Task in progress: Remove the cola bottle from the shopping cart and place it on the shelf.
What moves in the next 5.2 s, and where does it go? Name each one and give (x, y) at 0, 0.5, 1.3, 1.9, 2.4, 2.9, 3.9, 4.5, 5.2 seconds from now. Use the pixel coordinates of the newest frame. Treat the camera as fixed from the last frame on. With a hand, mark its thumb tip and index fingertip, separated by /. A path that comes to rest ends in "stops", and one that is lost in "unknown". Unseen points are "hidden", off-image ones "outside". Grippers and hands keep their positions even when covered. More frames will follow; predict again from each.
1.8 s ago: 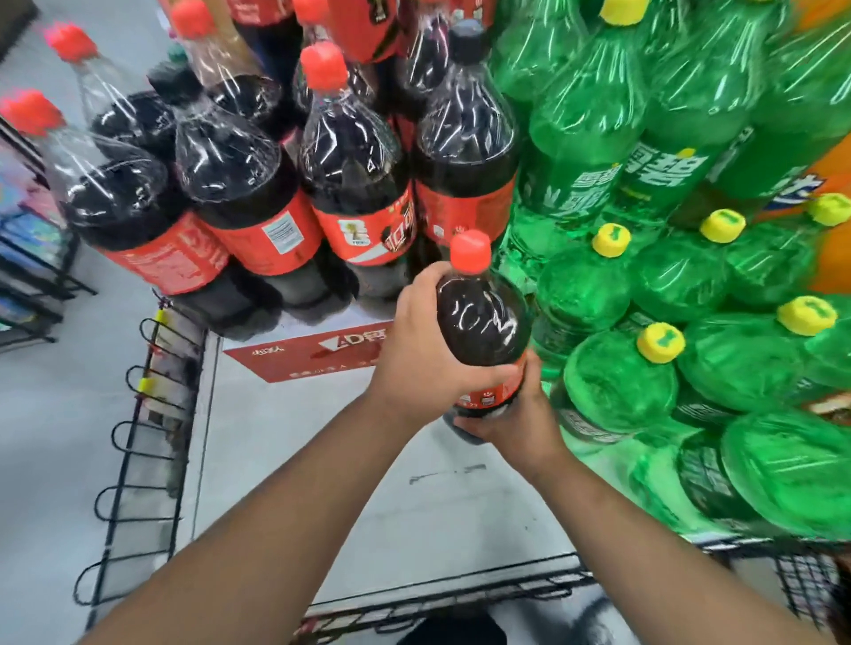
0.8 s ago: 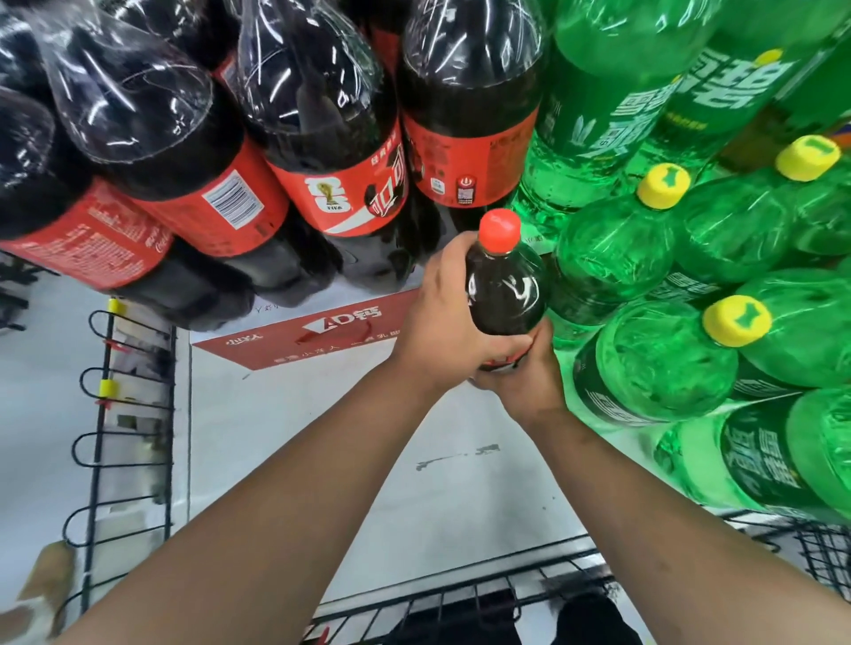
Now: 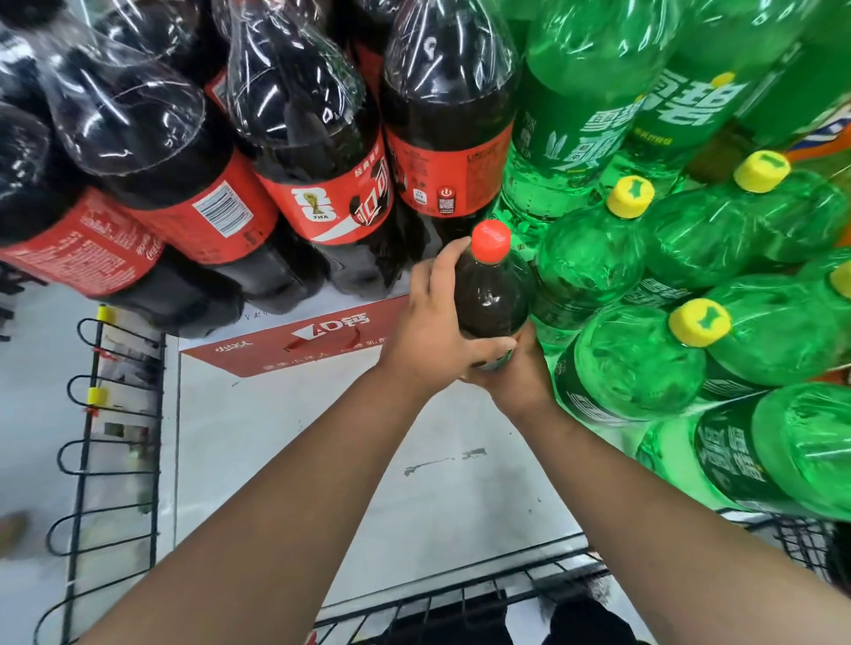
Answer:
red-capped cola bottle: (491, 303) (487, 319) (516, 343) stops
left hand: (502, 349)/(461, 246) (498, 296)/(462, 194) outside unknown
right hand: (462, 372)/(492, 326) (473, 353)/(530, 280) outside unknown

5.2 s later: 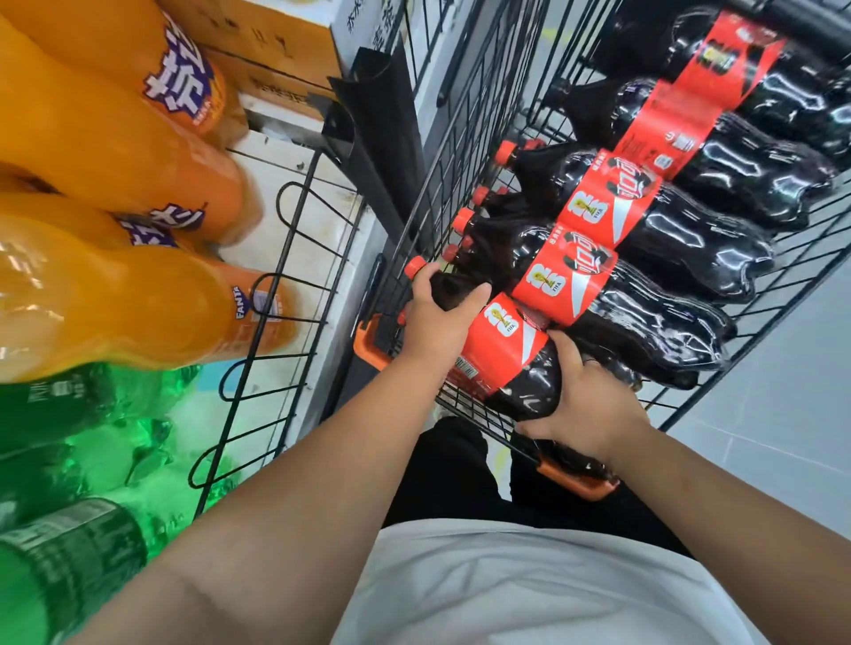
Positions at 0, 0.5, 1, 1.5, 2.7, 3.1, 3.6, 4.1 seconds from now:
red-capped cola bottle: (512, 356) (517, 311) (557, 278) (545, 442) outside outside outside outside
left hand: (492, 286)/(449, 261) (508, 230)/(450, 171) (596, 122)/(425, 47) (494, 357)/(224, 221) outside unknown
right hand: (514, 429)/(554, 327) (500, 412)/(565, 293) (531, 425)/(621, 261) (560, 591)/(575, 359) outside outside outside outside

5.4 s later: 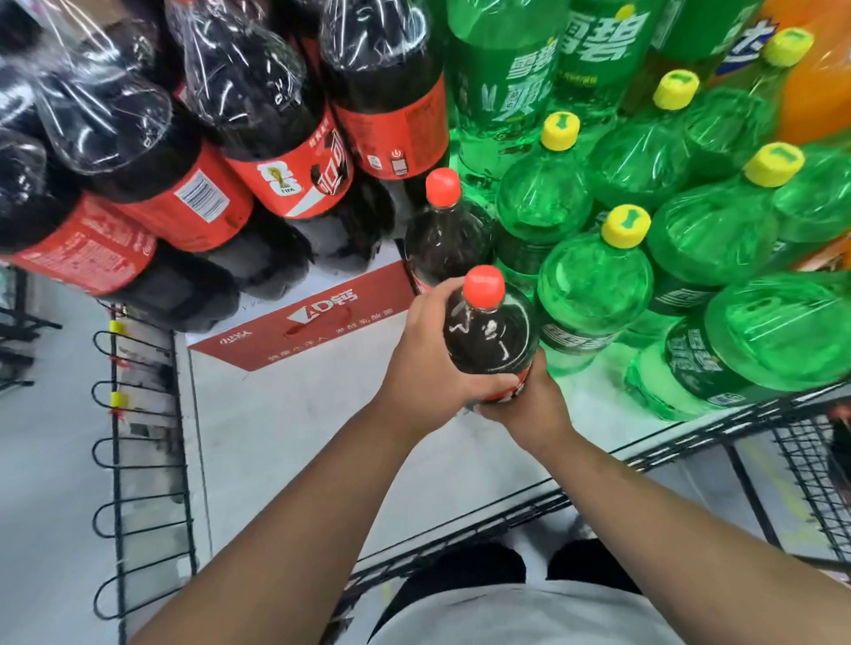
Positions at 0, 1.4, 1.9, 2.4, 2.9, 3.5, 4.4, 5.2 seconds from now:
left hand: (510, 386)/(475, 289) (504, 373)/(465, 278) (586, 437)/(566, 305) outside outside outside outside outside
right hand: (472, 406)/(512, 343) (501, 407)/(514, 349) (613, 439)/(640, 314) outside outside outside outside outside

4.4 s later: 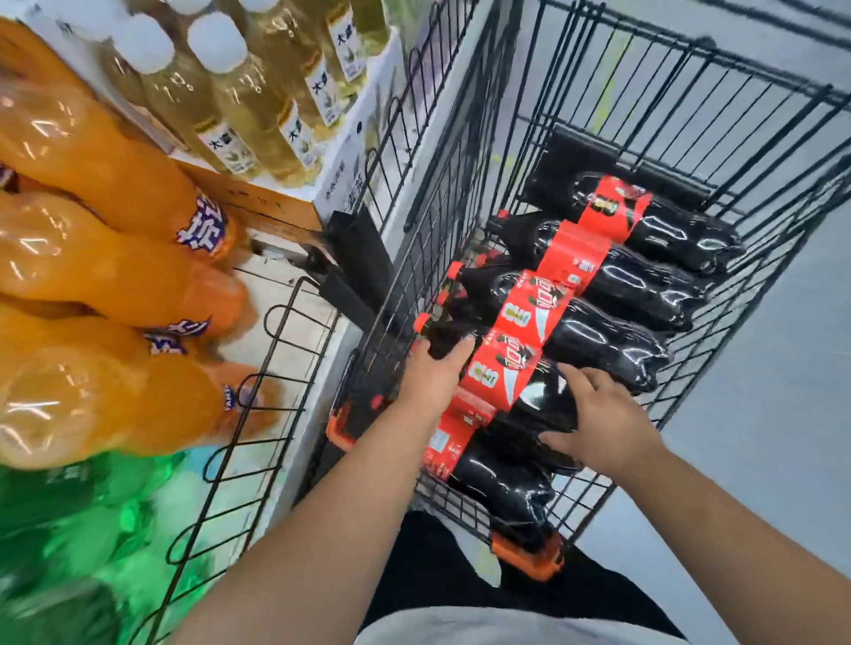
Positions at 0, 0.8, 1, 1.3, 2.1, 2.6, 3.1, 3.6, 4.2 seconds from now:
red-capped cola bottle: (512, 379) (513, 383) (515, 379) (498, 382) (368, 514) outside outside outside outside
left hand: (482, 327)/(439, 341) (483, 333)/(448, 347) (484, 331)/(443, 345) (468, 333)/(431, 345) (290, 490)/(223, 461) outside unknown
right hand: (537, 434)/(563, 358) (528, 442)/(549, 345) (531, 440)/(548, 343) (517, 449)/(533, 343) (419, 598)/(398, 429) outside outside outside outside

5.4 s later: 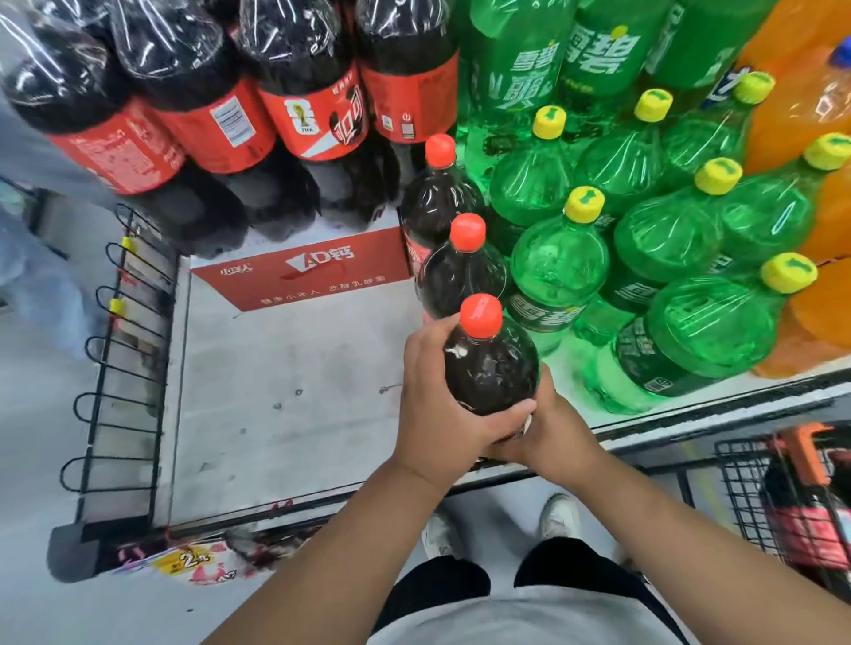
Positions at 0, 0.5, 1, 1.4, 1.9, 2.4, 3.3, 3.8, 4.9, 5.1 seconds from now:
red-capped cola bottle: (489, 372) (498, 379) (495, 379) (500, 385) (499, 381) (499, 392) stops
left hand: (528, 403)/(473, 313) (534, 409)/(474, 323) (533, 419)/(474, 324) (532, 428)/(490, 331) (520, 423)/(482, 319) (589, 364)/(569, 241) outside outside outside outside
right hand: (479, 452)/(509, 358) (488, 451)/(511, 362) (492, 452)/(510, 366) (501, 454)/(513, 372) (498, 453)/(522, 348) (568, 419)/(616, 270) outside outside outside outside

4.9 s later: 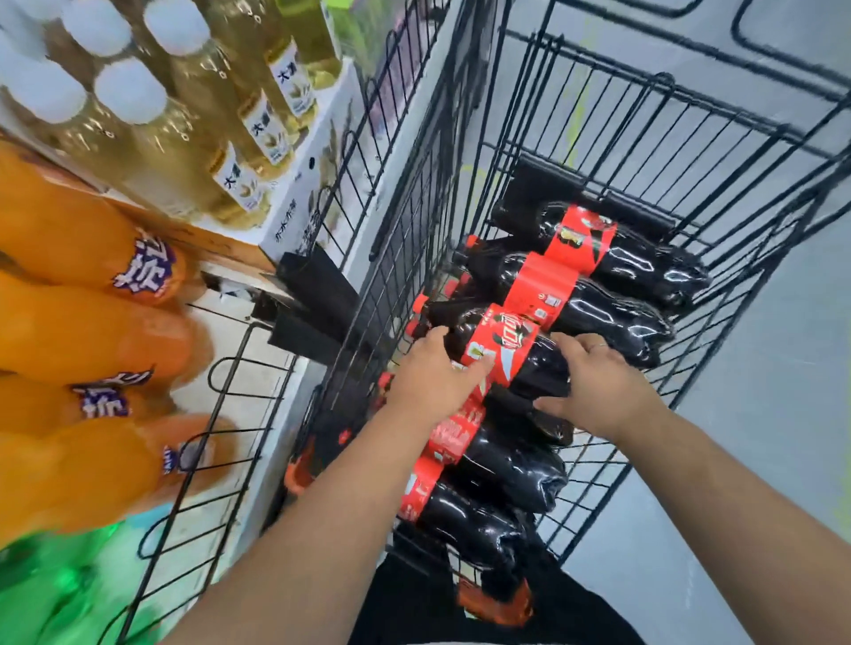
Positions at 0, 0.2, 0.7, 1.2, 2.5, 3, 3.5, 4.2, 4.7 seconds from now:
red-capped cola bottle: (519, 356) (520, 351) (524, 358) (519, 372) outside outside hidden hidden hidden
left hand: (493, 355)/(445, 328) (485, 324)/(434, 324) (485, 303)/(461, 325) (485, 320)/(460, 331) outside outside unknown
right hand: (533, 402)/(554, 331) (533, 395)/(552, 328) (537, 417)/(557, 338) (526, 428)/(535, 345) outside outside outside unknown

